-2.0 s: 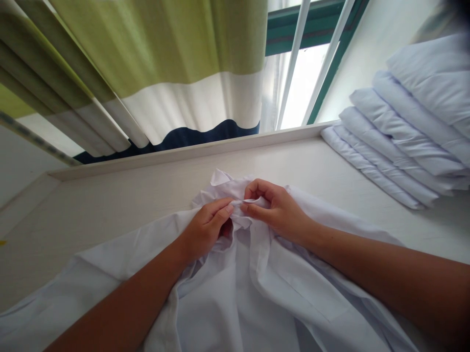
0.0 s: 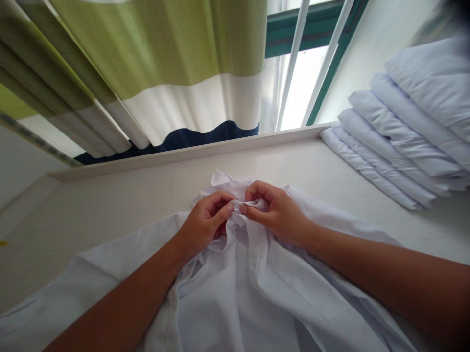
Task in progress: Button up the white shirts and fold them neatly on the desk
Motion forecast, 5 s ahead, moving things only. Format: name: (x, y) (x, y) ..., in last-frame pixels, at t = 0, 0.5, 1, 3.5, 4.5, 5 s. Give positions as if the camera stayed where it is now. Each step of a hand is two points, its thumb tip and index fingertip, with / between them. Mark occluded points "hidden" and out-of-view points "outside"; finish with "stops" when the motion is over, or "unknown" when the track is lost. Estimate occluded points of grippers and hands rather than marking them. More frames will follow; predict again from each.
white long-sleeved button-up shirt: (239, 281) (239, 281) (239, 282) (234, 301) (252, 297) (255, 308)
left hand: (237, 204)/(238, 207) (239, 206)/(238, 209) (240, 209)/(239, 211) (230, 222)/(221, 213) (220, 233)/(207, 234) (235, 179)/(224, 191)

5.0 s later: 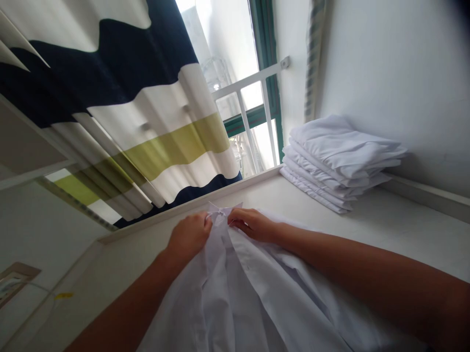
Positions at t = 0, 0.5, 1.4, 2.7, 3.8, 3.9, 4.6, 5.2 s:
white long-sleeved button-up shirt: (231, 293) (234, 290) (221, 287) (222, 272) stops
left hand: (212, 217)/(210, 225) (227, 236)/(225, 243) (219, 237)/(221, 251) (224, 240)/(228, 251) (226, 242)/(231, 250) (226, 241)/(230, 249) (222, 234)/(226, 243) (222, 234)/(225, 244)
right hand: (232, 225)/(228, 226) (227, 239)/(227, 238) (225, 243)/(225, 242) (223, 242)/(226, 240) (226, 238)/(230, 239) (227, 238)/(229, 239) (225, 236)/(225, 234) (224, 238)/(226, 237)

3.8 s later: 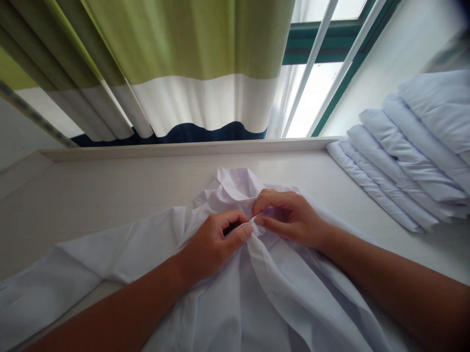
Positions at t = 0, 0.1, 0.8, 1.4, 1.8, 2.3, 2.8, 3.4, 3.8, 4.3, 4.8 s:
left hand: (253, 225)/(253, 237) (252, 223)/(253, 236) (247, 211)/(248, 224) (247, 211)/(245, 226) (249, 215)/(245, 231) (252, 222)/(244, 239) (250, 223)/(246, 240) (250, 221)/(244, 236) (249, 221)/(244, 236) (250, 218)/(249, 233) (249, 216)/(250, 233)

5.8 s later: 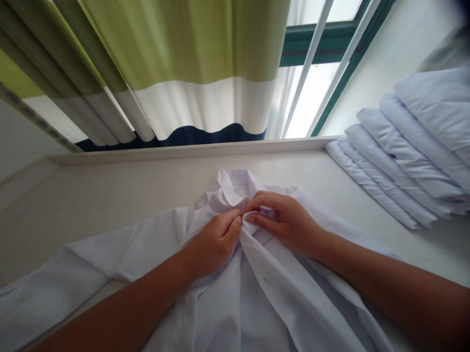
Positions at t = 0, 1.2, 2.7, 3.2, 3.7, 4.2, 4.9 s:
left hand: (245, 215)/(252, 228) (251, 220)/(259, 228) (255, 227)/(252, 241) (253, 223)/(251, 236) (251, 217)/(251, 234) (251, 216)/(255, 228) (248, 215)/(251, 234)
right hand: (248, 216)/(245, 216) (249, 216)/(247, 217) (255, 224)/(254, 225) (251, 217)/(250, 219) (252, 215)/(252, 219) (250, 213)/(251, 216) (252, 217)/(251, 219)

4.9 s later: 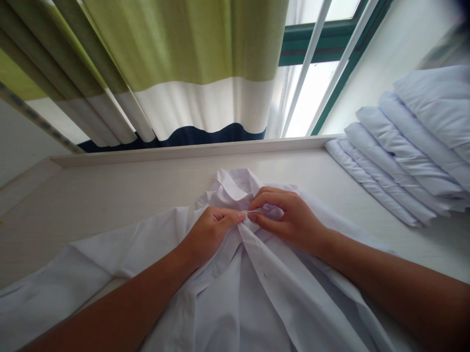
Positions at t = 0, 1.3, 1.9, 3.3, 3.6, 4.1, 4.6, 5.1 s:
left hand: (248, 214)/(251, 232) (244, 212)/(242, 218) (247, 212)/(244, 215) (247, 213)/(244, 218) (248, 213)/(244, 225) stops
right hand: (252, 215)/(251, 217) (247, 220)/(241, 219) (250, 216)/(243, 217) (254, 217)/(246, 221) stops

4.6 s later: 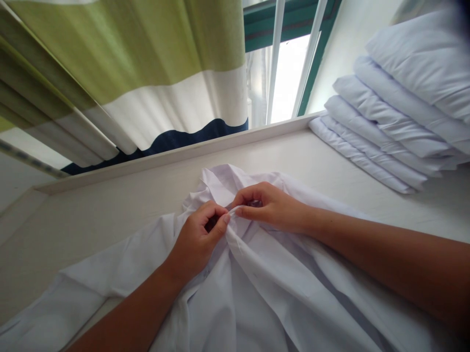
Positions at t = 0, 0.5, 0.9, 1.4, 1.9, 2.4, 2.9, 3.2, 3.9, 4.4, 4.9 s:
white long-sleeved button-up shirt: (239, 282) (238, 282) (237, 282) (236, 281) (235, 282) (236, 282) (237, 284) (236, 285) (239, 282) (247, 296) (244, 312)
left hand: (229, 215)/(229, 223) (229, 216)/(229, 225) (228, 215)/(229, 224) (228, 215)/(229, 223) (228, 214)/(229, 222) (225, 213)/(229, 221) (227, 214)/(230, 219) (230, 215)/(232, 213) (213, 216)/(207, 203) (215, 265)/(206, 267) (208, 247)/(199, 256)
right hand: (236, 213)/(232, 217) (236, 212)/(231, 216) (237, 213)/(234, 217) (239, 213)/(235, 216) (238, 213)/(234, 216) (235, 216)/(233, 219) (234, 217)/(231, 218) (233, 212)/(232, 214) (237, 190)/(237, 195) (243, 201)/(234, 189) (264, 284)/(249, 282)

